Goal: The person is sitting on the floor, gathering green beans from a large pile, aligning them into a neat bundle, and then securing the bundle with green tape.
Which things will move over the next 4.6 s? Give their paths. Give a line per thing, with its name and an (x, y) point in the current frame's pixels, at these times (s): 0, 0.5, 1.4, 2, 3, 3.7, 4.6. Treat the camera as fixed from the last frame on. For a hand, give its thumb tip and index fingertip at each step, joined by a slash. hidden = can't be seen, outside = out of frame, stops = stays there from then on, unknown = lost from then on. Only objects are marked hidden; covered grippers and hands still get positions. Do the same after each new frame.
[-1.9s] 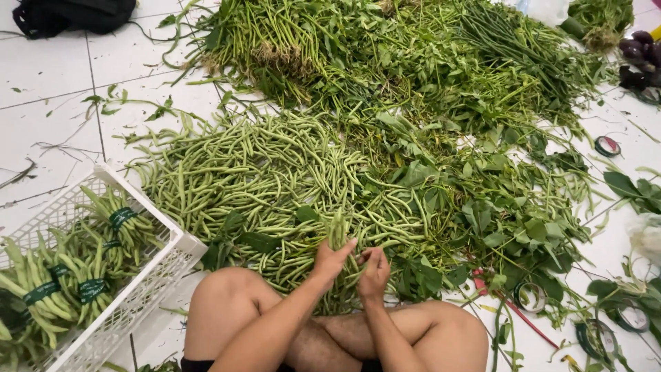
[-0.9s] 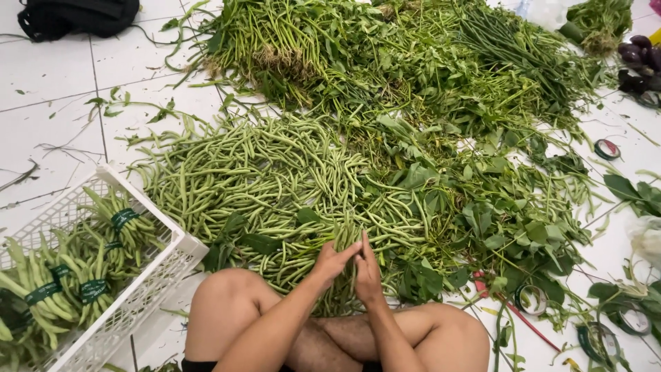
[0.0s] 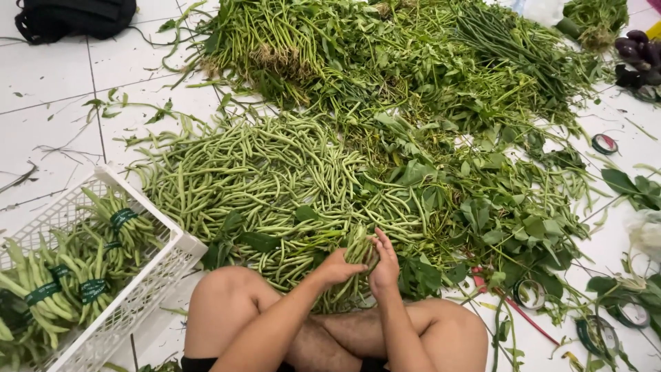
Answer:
bundle of green beans: (355, 255) (354, 254) (354, 251) (351, 256) (355, 253) (358, 277) (212, 231)
left hand: (365, 267)/(363, 261) (364, 262)/(360, 258) (367, 264)/(358, 259) (364, 269)/(359, 259) (365, 268)/(360, 263) (363, 289)/(367, 268) (233, 236)/(224, 233)
right hand: (381, 243)/(379, 228) (372, 245)/(378, 228) (364, 247)/(360, 251) (366, 245)/(358, 248) (382, 238)/(360, 238) (352, 270)/(344, 256) (326, 251)/(316, 224)

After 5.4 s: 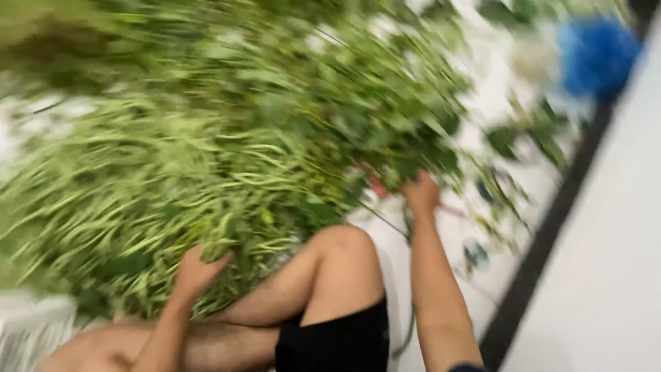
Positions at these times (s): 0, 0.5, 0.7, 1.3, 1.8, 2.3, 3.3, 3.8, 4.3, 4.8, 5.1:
bundle of green beans: (214, 253) (318, 238) (341, 237) (345, 240) (349, 242) stops
roll of green tape: (421, 178) (385, 244) (364, 247) (359, 264) (358, 261) (360, 262) (362, 265) (359, 262) stops
left hand: (229, 257)/(219, 250) (336, 245)/(335, 235) (362, 245)/(356, 241) (353, 252)/(346, 243) (357, 253)/(351, 243) stops
right hand: (408, 179)/(414, 178) (391, 248)/(386, 257) (365, 249)/(356, 253) (361, 255)/(353, 261) (363, 255)/(361, 267) (368, 259)/(359, 262) (369, 261)/(364, 267) (364, 261)/(359, 265) (365, 261)/(361, 265) (364, 262)/(361, 268) (364, 264)/(354, 262)

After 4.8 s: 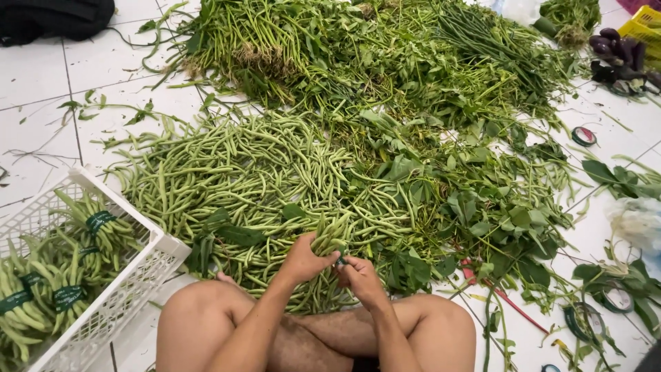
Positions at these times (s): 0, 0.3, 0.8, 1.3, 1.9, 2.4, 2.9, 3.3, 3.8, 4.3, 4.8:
bundle of green beans: (327, 242) (327, 242) (327, 246) (311, 245) (313, 244) (325, 242) (320, 238) (324, 239) stops
roll of green tape: (341, 265) (339, 265) (339, 262) (342, 246) (345, 249) (340, 264) (339, 259) stops
left hand: (335, 258)/(332, 247) (332, 258)/(331, 247) (334, 262)/(332, 251) (330, 248)/(325, 252) (332, 247)/(330, 247) (338, 248)/(335, 248) (333, 242)/(326, 242) (334, 246)/(328, 243) (335, 244)/(329, 243) (338, 244)/(332, 241) (340, 247)/(334, 239)
right hand: (341, 267)/(338, 274) (342, 269)/(331, 266) (341, 266)/(333, 259) (345, 252)/(339, 251) (356, 245)/(346, 244) (343, 261)/(333, 260) (344, 256)/(334, 261) (345, 253)/(336, 264) (348, 250)/(335, 261) (349, 253)/(336, 263) (348, 257)/(339, 264)

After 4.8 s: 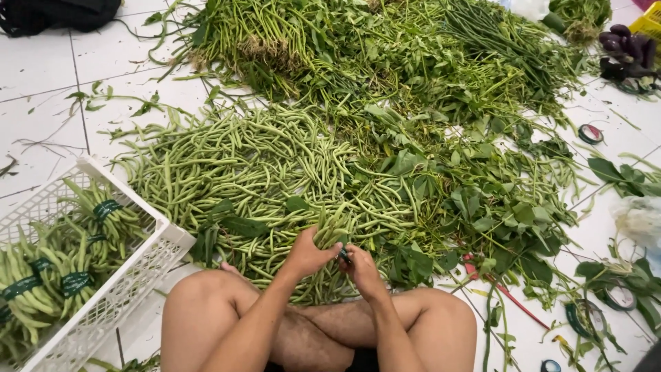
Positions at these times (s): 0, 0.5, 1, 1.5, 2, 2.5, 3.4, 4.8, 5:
bundle of green beans: (329, 234) (331, 234) (335, 239) (344, 252) (344, 253) (333, 238) (346, 251) (336, 241) (327, 236)
roll of green tape: (345, 255) (345, 256) (353, 252) (351, 274) (353, 274) (350, 257) (350, 275) (350, 253) (346, 251)
left hand: (342, 243)/(335, 236) (342, 244)/(337, 235) (345, 249)/(329, 223) (342, 260)/(335, 251) (348, 266)/(339, 253) (340, 247)/(335, 229) (349, 262)/(339, 255) (344, 246)/(336, 237) (342, 243)/(335, 238)
right hand: (349, 253)/(341, 261) (349, 252)/(342, 261) (347, 248)/(355, 238) (345, 263)/(338, 269) (348, 254)/(343, 260) (350, 249)/(343, 255) (349, 260)/(341, 260) (351, 248)/(347, 256) (350, 248)/(347, 255)

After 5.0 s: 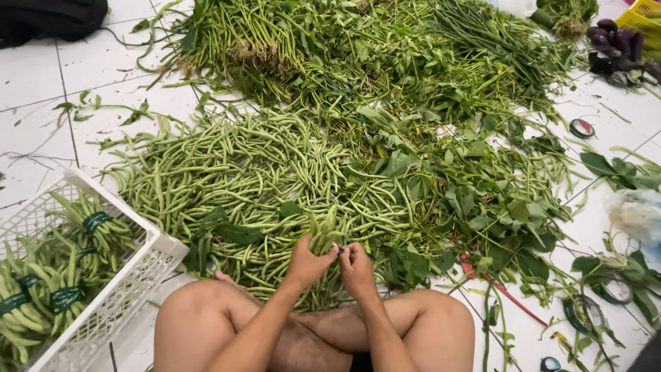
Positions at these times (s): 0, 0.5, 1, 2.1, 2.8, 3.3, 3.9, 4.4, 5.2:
bundle of green beans: (322, 239) (321, 239) (334, 244) (320, 238) (324, 237) (324, 235) (312, 235) (319, 239) (304, 232)
left hand: (337, 245)/(330, 240) (336, 242)/(330, 240) (342, 257)/(336, 242) (334, 244)/(326, 244) (334, 250)/(330, 241) (334, 242)/(328, 241) (325, 236)/(320, 233) (330, 243)/(327, 242) (319, 237)/(314, 240)

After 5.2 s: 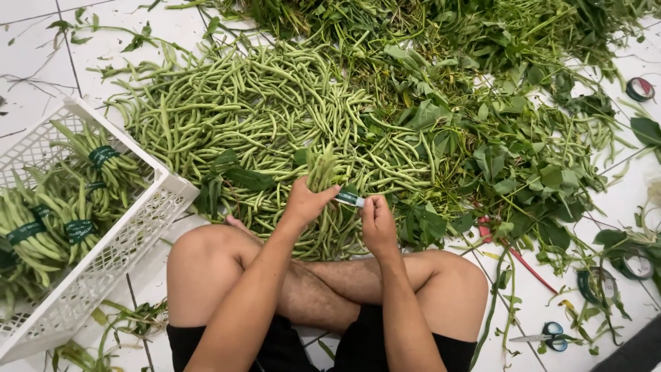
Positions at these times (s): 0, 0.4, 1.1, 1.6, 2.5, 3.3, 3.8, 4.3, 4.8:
bundle of green beans: (321, 179) (334, 185) (338, 189) (338, 189) (342, 193) (344, 200) stops
roll of green tape: (357, 203) (348, 214) (351, 213) (350, 213) (351, 219) stops
left hand: (337, 186)/(331, 188) (342, 195)/(338, 196) (347, 198)/(342, 202) (348, 200)/(340, 194) (348, 206)/(340, 205) (352, 197)/(352, 205) (359, 210)/(357, 208) (355, 209)/(358, 200) (350, 208)/(356, 203)
right hand: (367, 201)/(362, 208) (360, 207)/(354, 211) (362, 207)/(357, 212) (362, 207)/(355, 213) (363, 207)/(356, 215) (354, 207)/(348, 219) (359, 205)/(344, 214) (365, 205)/(380, 190) (354, 216)/(359, 218)

